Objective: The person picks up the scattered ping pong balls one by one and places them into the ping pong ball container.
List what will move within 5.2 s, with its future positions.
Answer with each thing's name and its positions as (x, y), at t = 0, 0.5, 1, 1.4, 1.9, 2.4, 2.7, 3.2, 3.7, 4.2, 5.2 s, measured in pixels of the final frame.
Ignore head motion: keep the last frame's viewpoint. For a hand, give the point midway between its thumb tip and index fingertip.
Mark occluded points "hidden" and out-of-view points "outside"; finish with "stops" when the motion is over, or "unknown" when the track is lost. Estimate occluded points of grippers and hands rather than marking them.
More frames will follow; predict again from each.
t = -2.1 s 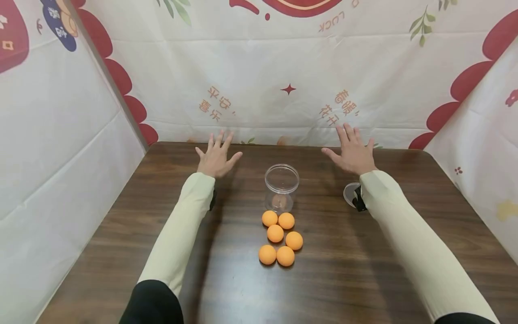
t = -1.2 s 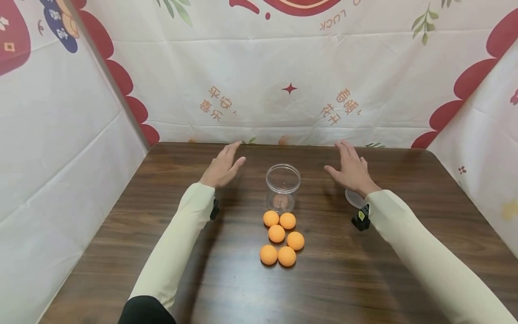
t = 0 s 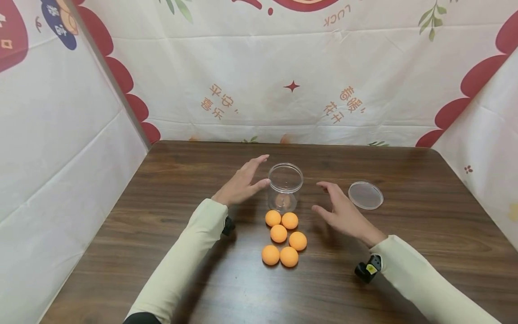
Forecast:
orange ping pong ball: (298, 241) (298, 241) (298, 241) (298, 241) (300, 243) (302, 244) (301, 245) (304, 234) (305, 208) (300, 185) (290, 179)
left hand: (278, 167) (285, 171) (288, 174) stops
right hand: (324, 195) (312, 216) (302, 238) (302, 244) (303, 246) (305, 247) (305, 247) (307, 236) (308, 211) (301, 188) (293, 182)

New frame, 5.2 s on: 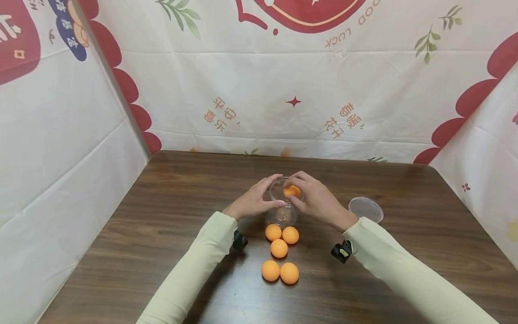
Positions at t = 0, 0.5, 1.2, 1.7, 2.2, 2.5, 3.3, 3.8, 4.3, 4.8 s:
orange ping pong ball: (292, 191) (290, 214) stops
orange ping pong ball: (291, 235) (291, 235) (291, 235) (291, 235) (291, 235) (291, 235) (295, 237) (299, 236) (308, 226) (313, 211)
right hand: (294, 194) (296, 198) (304, 206) (304, 223) (299, 228) (296, 232) (297, 240) (301, 238) (310, 228) (315, 213)

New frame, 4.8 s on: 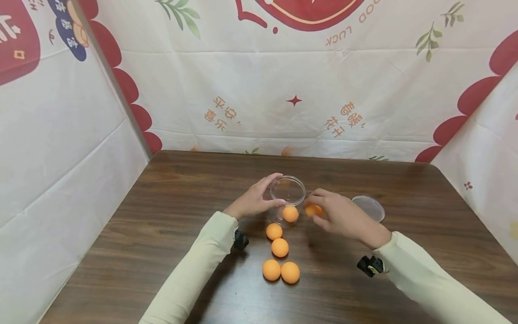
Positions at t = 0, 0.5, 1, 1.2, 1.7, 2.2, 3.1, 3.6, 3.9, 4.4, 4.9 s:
orange ping pong ball: (314, 211) (311, 199) (300, 189) (295, 189) (291, 190) (291, 192) (277, 208) stops
right hand: (316, 212) (313, 201) (301, 190) (297, 191) (293, 192) (293, 194) (292, 194) (294, 194) (300, 196) (310, 207) (312, 230)

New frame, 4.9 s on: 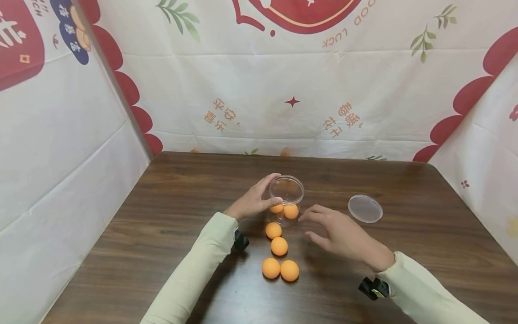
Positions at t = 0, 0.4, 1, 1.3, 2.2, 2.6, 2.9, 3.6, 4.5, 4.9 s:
orange ping pong ball: (290, 271) (290, 271) (290, 271) (289, 270) (293, 270) (297, 262) (299, 251) (295, 201) (291, 188) (291, 190)
right hand: (310, 228) (305, 246) (294, 264) (292, 272) (292, 274) (297, 263) (298, 250) (295, 203) (291, 189) (291, 190)

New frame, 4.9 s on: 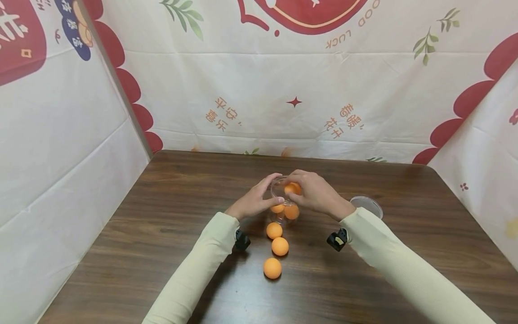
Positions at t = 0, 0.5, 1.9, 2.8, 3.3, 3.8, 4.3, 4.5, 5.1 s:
orange ping pong ball: (293, 190) (294, 192) (283, 210) stops
left hand: (292, 186) (291, 186) (291, 187) (290, 187) (278, 201) (286, 229) (285, 231) (284, 233) (281, 232)
right hand: (293, 191) (294, 193) (305, 188) stops

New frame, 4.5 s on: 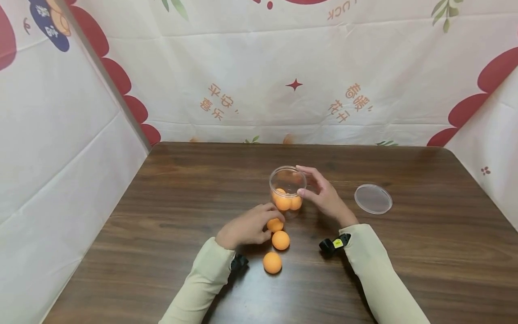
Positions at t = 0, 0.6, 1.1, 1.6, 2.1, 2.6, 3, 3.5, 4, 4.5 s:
orange ping pong ball: (275, 224) (269, 223) (262, 209) (262, 191) (277, 178) (281, 180) (281, 181) (289, 188) stops
left hand: (285, 228) (281, 227) (276, 211) (276, 193) (290, 178) (296, 180) (296, 180) (295, 183) (288, 188) (290, 216)

